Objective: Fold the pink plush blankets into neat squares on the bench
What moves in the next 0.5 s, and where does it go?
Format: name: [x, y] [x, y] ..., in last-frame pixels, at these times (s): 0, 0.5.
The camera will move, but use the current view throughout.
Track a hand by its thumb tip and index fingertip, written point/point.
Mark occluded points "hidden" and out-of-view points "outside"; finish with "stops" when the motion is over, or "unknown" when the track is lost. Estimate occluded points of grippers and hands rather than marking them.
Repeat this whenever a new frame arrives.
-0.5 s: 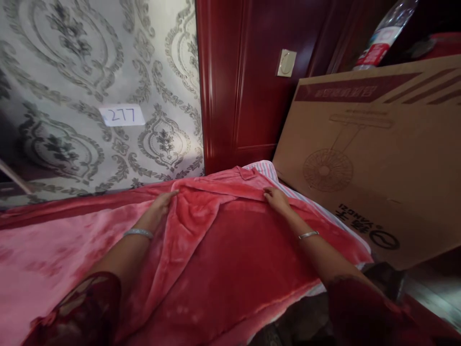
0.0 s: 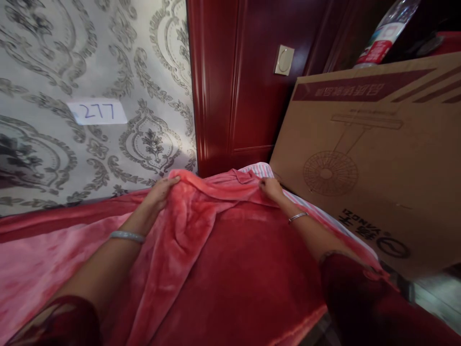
pink plush blanket: [151, 259] [162, 253]
left hand: [185, 179]/[184, 178] [264, 265]/[271, 268]
right hand: [260, 185]/[259, 184] [316, 193]/[313, 196]

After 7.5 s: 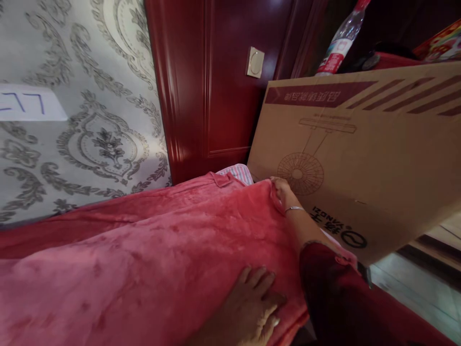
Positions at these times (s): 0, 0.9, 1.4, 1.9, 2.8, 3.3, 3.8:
pink plush blanket: [155, 274] [144, 287] [152, 284] [171, 285] [183, 258] [179, 262] [177, 270]
left hand: [280, 323]/[285, 301] [284, 327]/[286, 300] [228, 279]/[229, 245] [165, 225]/[166, 224] [150, 216]/[146, 220] unknown

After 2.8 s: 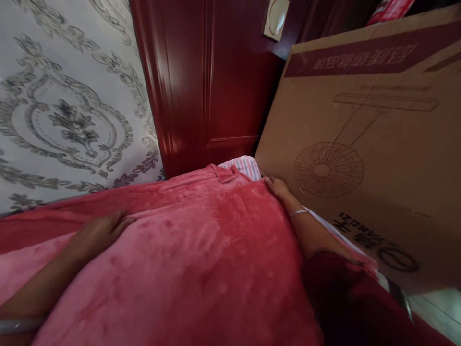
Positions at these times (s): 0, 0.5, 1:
pink plush blanket: [173, 269] [170, 268] [161, 291]
right hand: [265, 178]/[265, 181] [293, 204]/[292, 206] [324, 226]/[326, 231]

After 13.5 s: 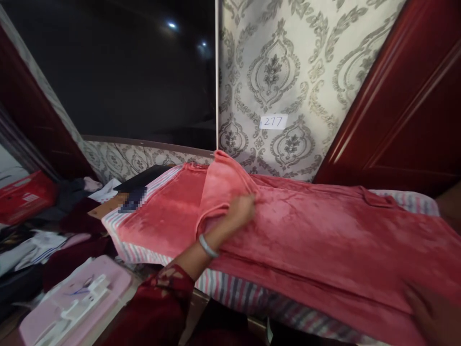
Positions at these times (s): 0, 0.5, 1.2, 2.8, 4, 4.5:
pink plush blanket: [317, 245] [333, 236] [325, 231] [323, 232] [335, 240] [328, 238]
left hand: [250, 203]/[254, 202] [257, 234]/[266, 232] [251, 238]/[266, 227] [288, 246]/[290, 237] [202, 236]/[207, 225] [199, 237]/[205, 227]

